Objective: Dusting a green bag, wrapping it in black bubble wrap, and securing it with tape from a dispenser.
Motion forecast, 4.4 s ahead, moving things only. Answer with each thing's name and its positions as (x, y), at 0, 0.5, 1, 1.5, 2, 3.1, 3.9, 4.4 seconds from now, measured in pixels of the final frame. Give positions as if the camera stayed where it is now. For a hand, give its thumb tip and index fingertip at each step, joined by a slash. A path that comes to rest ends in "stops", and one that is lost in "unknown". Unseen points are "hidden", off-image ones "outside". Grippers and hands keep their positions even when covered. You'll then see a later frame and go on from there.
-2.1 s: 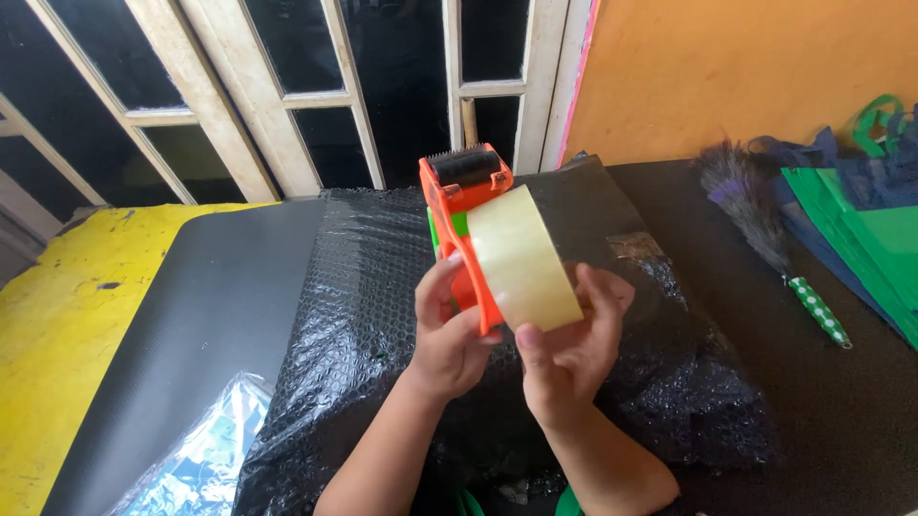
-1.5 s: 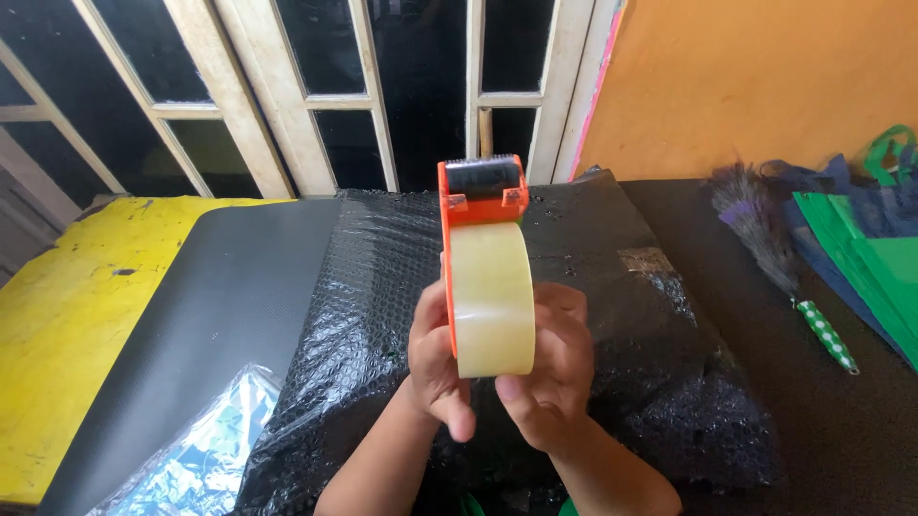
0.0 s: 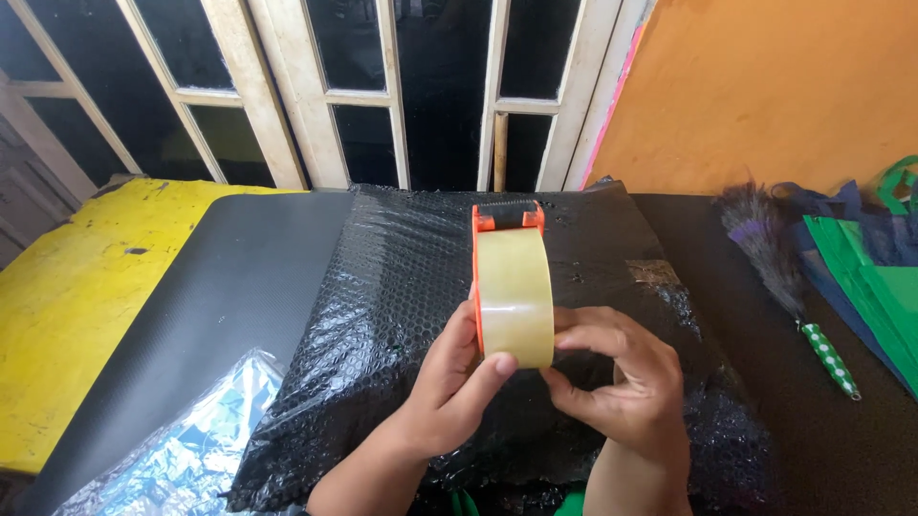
orange tape dispenser with clear tape roll: (512, 290) (508, 305) (508, 303) (514, 304) (529, 312) (517, 300) (503, 295) (495, 287)
left hand: (505, 357)/(514, 303) (501, 371)/(518, 293) (511, 362)/(530, 298) (508, 363)/(523, 297) (527, 359)/(544, 297) (528, 353)/(538, 293) (509, 353)/(518, 299) (492, 338)/(495, 297)
right hand: (536, 362)/(555, 344) (543, 364)/(552, 332) (549, 351)/(550, 331) (532, 363)/(565, 320) (549, 343)/(576, 322) (551, 333)/(555, 326) (536, 346)/(531, 328) (519, 351)/(537, 298)

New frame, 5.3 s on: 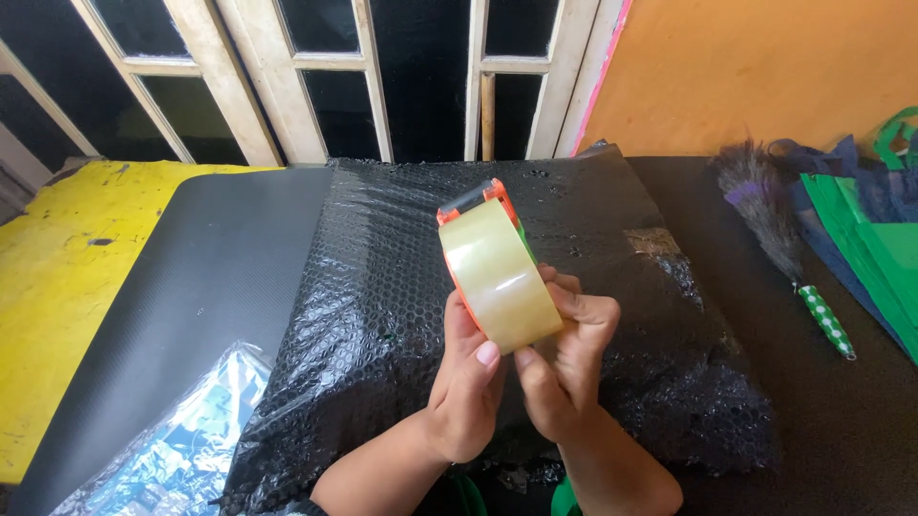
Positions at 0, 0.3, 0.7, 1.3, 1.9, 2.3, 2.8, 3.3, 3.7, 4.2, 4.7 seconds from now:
left hand: (493, 350)/(504, 284) (491, 355)/(503, 290) (490, 355)/(504, 288) (495, 359)/(506, 296) (500, 366)/(507, 298) (499, 364)/(509, 298) (498, 364)/(509, 299) (498, 363)/(512, 299) (499, 353)/(510, 289) (471, 315)/(497, 252) (466, 323)/(507, 255)
right hand: (524, 348)/(556, 299) (522, 350)/(561, 306) (516, 350)/(563, 307) (512, 358)/(563, 307) (519, 365)/(567, 312) (522, 365)/(569, 312) (518, 363)/(570, 312) (518, 363)/(570, 313) (522, 348)/(567, 303) (529, 333)/(554, 285) (484, 346)/(500, 324)

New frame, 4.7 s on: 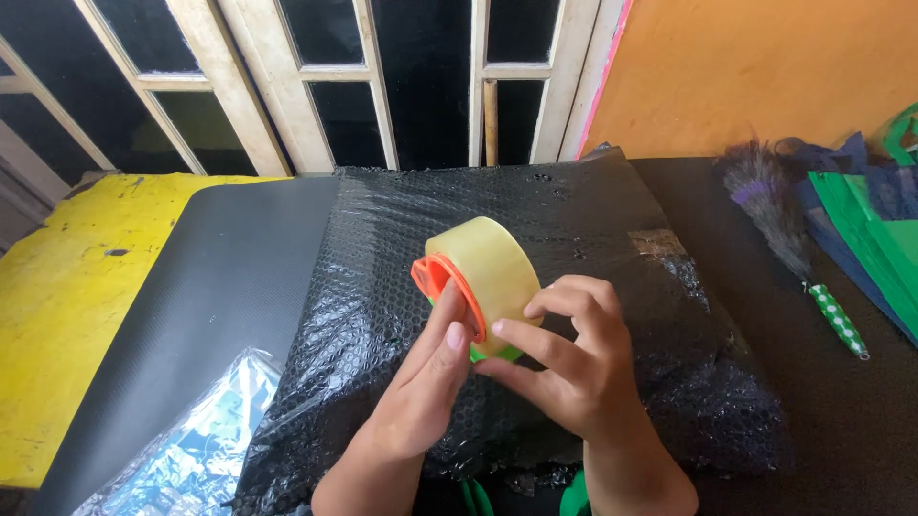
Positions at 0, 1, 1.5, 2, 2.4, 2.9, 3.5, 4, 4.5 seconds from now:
orange tape dispenser with clear tape roll: (480, 282) (492, 284) (510, 287) (502, 271) (486, 270) (481, 267) (480, 271) (475, 275) (484, 280)
left hand: (463, 326)/(505, 259) (468, 331)/(521, 273) (490, 325)/(514, 265) (503, 333)/(490, 270) (489, 327)/(481, 281) (490, 331)/(483, 288) (501, 335)/(478, 281) (503, 337)/(479, 295) (512, 373)/(506, 297)
right hand: (484, 349)/(499, 327) (499, 327)/(523, 322) (501, 355)/(564, 295) (531, 332)/(515, 259) (518, 331)/(486, 262) (517, 323)/(490, 259) (525, 328)/(485, 270) (518, 335)/(479, 271) (530, 342)/(492, 275)

